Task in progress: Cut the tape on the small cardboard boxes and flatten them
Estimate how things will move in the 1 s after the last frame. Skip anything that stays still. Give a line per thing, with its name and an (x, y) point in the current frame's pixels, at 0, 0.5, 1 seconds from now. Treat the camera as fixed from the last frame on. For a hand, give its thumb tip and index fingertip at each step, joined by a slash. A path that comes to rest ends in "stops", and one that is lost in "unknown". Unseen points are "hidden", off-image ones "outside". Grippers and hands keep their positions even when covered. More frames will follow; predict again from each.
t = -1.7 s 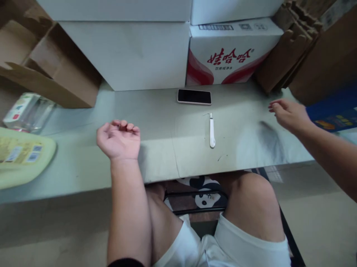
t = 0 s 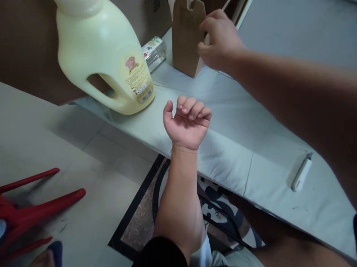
small open brown cardboard box: (194, 37) (229, 80) (278, 156)
left hand: (167, 96)/(181, 115) (159, 100)/(167, 93) (261, 118)/(276, 122)
right hand: (203, 42)/(203, 32) (267, 120)/(263, 120) (350, 201)/outside

